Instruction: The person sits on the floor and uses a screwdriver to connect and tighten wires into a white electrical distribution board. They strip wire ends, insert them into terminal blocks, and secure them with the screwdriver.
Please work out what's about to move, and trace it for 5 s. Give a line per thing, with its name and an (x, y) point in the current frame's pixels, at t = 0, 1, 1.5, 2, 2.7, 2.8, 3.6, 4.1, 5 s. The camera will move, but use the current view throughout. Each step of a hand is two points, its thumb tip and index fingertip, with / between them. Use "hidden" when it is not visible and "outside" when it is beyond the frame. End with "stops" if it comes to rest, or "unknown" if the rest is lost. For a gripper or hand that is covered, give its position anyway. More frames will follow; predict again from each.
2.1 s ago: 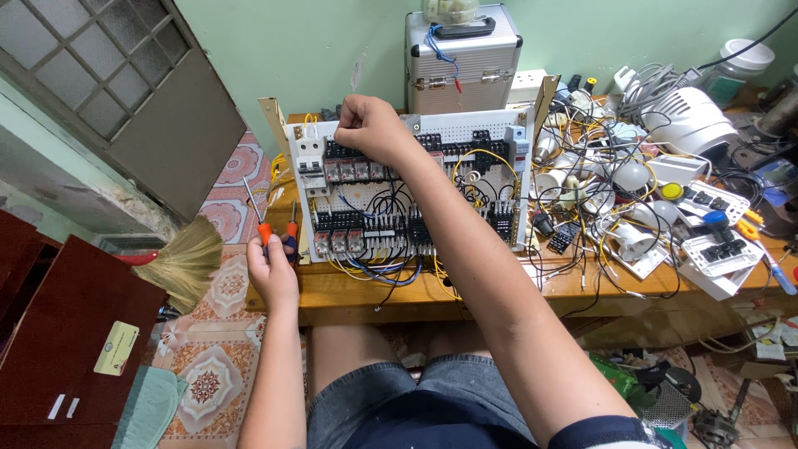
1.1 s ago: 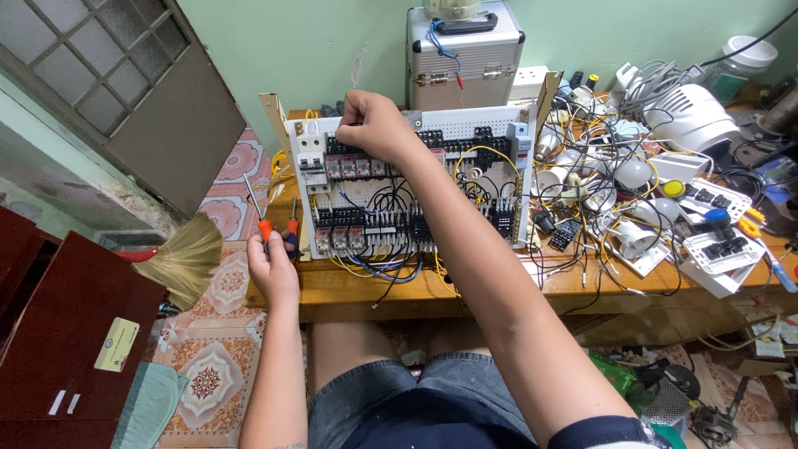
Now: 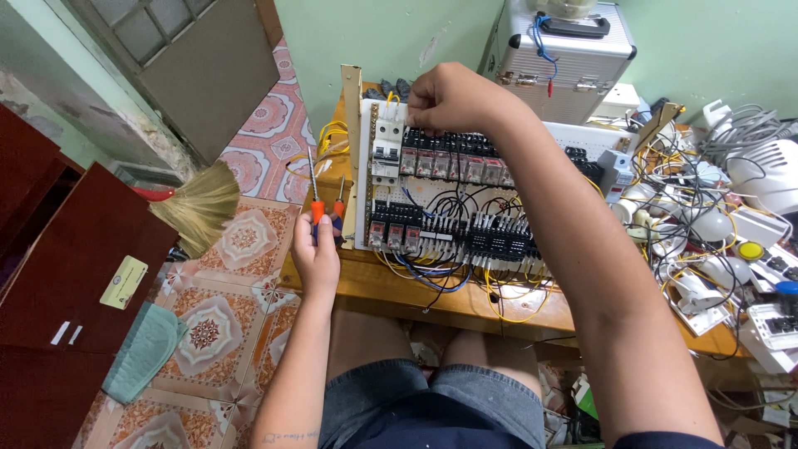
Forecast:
large orange and blue screwdriver: (317, 207) (317, 207) (318, 207) (319, 207) (321, 205) (318, 205) (331, 191) (408, 164) (416, 166)
left hand: (323, 219)/(327, 218) (323, 220)/(327, 221) (324, 220)/(329, 220) (326, 219)/(330, 219) (326, 219)/(325, 213) (323, 216)/(320, 207) (307, 202)/(248, 183) (408, 182)/(383, 163) (421, 192)/(413, 181)

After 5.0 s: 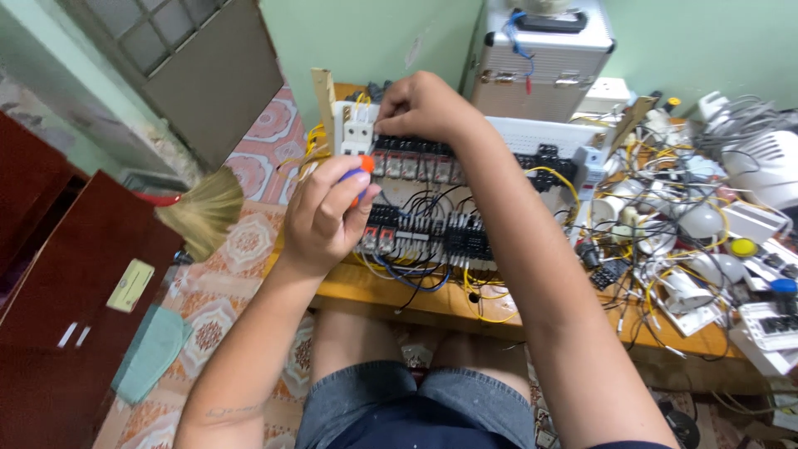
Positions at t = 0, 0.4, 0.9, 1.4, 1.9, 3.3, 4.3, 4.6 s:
black wire with ferrule ends: (434, 190) (425, 191) (423, 192) (421, 191) (420, 189) (423, 190) (436, 220) (464, 229)
left hand: (372, 192)/(358, 181) (377, 202)/(376, 178) (365, 207)/(366, 183) (363, 206)/(355, 177) (364, 191)/(362, 162) (363, 193)/(361, 173) (367, 213)/(369, 195) (368, 211)/(362, 188)
right hand: (377, 131)/(379, 128) (378, 128)/(375, 122) (378, 128)/(376, 124) (378, 128)/(374, 123) (375, 128)/(373, 123) (380, 127)/(374, 122) (491, 298)/(476, 282) (566, 348)/(550, 340)

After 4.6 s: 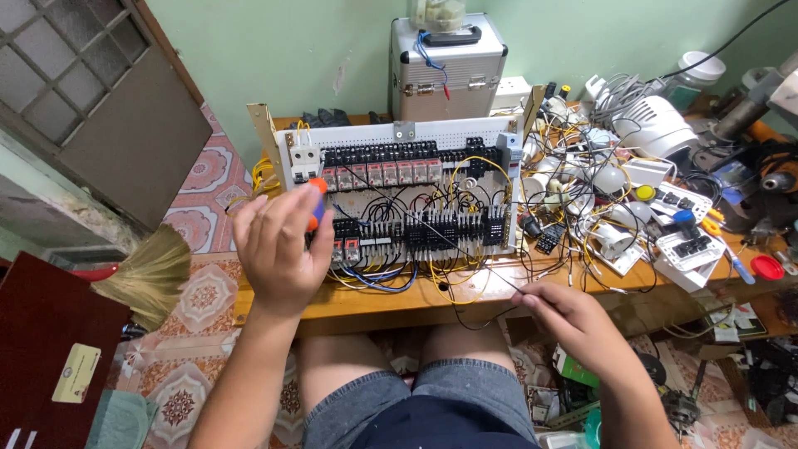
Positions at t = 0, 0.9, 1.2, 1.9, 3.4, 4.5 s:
large orange and blue screwdriver: (317, 188) (430, 116) (544, 130) (524, 161) hidden (527, 180)
black wire with ferrule ends: (418, 221) (454, 100) (476, 108) (436, 89) (427, 94) (423, 107)
left hand: (328, 215)/(317, 194) (433, 147)/(422, 113) (534, 162)/(543, 133) (527, 179)/(529, 152) (557, 191)/(589, 166) (541, 196)/(576, 170)
right hand: (527, 302)/(512, 300) (553, 195)/(539, 189) (544, 174)/(534, 170) (507, 122)/(510, 115) (493, 131)/(496, 121) (490, 134)/(501, 129)

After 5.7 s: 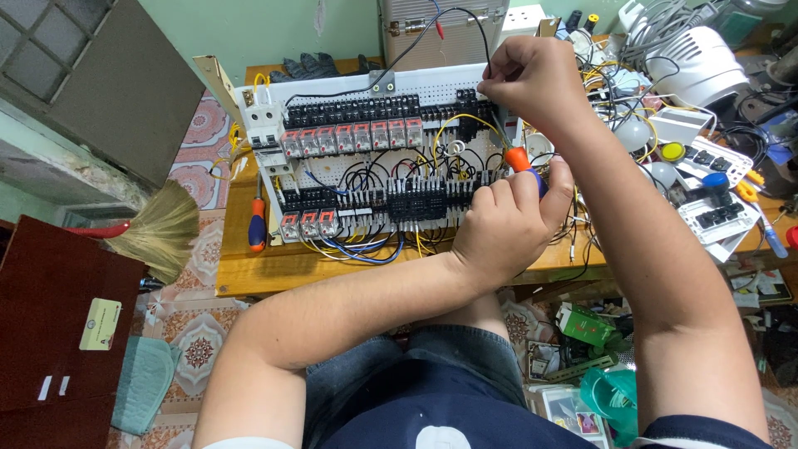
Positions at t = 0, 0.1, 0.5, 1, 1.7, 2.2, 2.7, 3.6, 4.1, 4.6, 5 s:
large orange and blue screwdriver: (517, 161) (518, 161) (516, 153) (517, 169) (527, 188) (522, 188) (510, 171) (522, 138) (525, 155) (533, 129) (525, 134)
black wire with ferrule ends: (405, 49) (406, 47) (406, 46) (407, 41) (408, 39) (406, 38) (410, 44) (403, 34) (402, 31) (407, 35) (404, 40)
left hand: (539, 184)/(555, 162) (555, 189)/(550, 160) (546, 174)/(558, 149) (557, 217)/(531, 180) (555, 239)/(531, 200) (549, 233)/(524, 201) (530, 217)/(511, 189) (535, 167)/(518, 150) (548, 192)/(528, 172) (566, 167)/(565, 119) (546, 157)/(574, 120)

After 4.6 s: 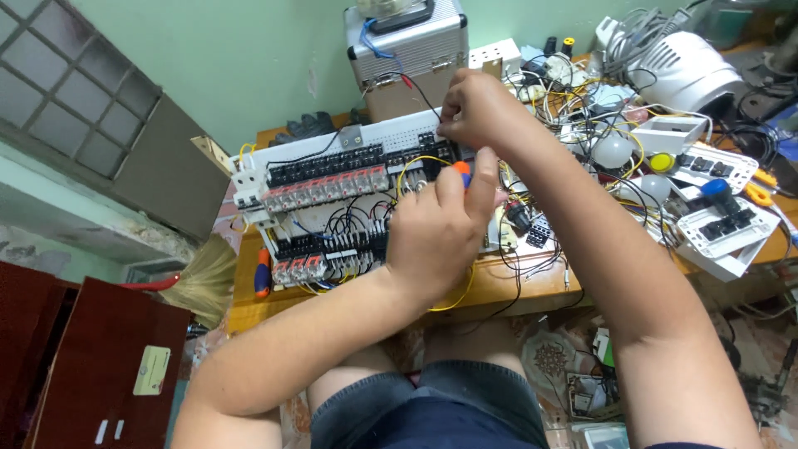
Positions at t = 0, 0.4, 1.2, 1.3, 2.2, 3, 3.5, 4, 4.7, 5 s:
large orange and blue screwdriver: (461, 170) (454, 175) (448, 187) (449, 189) (444, 171) (446, 216) (442, 236) (436, 236) (407, 172) (425, 174)
left hand: (502, 200)/(486, 158) (479, 194)/(495, 158) (464, 199)/(480, 172) (464, 201)/(483, 177) (460, 190)/(475, 150) (454, 236)/(467, 209) (452, 257)/(461, 230) (459, 266)/(457, 229) (415, 197)/(399, 178) (434, 195)/(419, 178)

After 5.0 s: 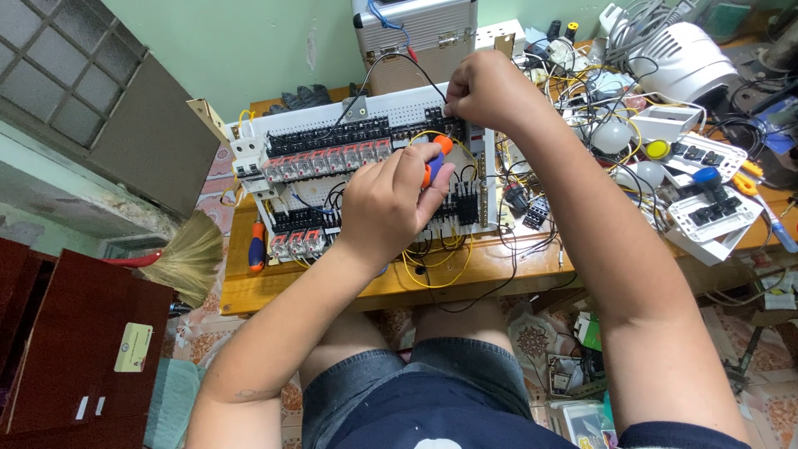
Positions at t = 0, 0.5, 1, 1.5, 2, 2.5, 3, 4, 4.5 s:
large orange and blue screwdriver: (441, 146) (459, 151) (460, 152) (453, 158) (341, 249) (293, 203) (295, 225) (414, 324) (383, 305)
black wire with ferrule ends: (373, 66) (372, 65) (370, 69) (372, 62) (382, 96) (391, 172) (373, 194) (381, 209) (384, 216)
left hand: (449, 168)/(435, 149) (478, 173)/(462, 161) (472, 182)/(467, 165) (463, 178)/(461, 173) (326, 290)/(318, 267) (284, 245)/(273, 229) (286, 275)/(278, 258) (392, 360)/(394, 347) (365, 340)/(359, 325)
right hand: (447, 110)/(456, 111) (446, 111)/(452, 111) (448, 111)/(450, 110) (441, 98)/(445, 97) (483, 163)/(483, 154) (521, 267)/(514, 258) (482, 312)/(473, 303) (503, 308)/(503, 302) (471, 327)/(473, 319)

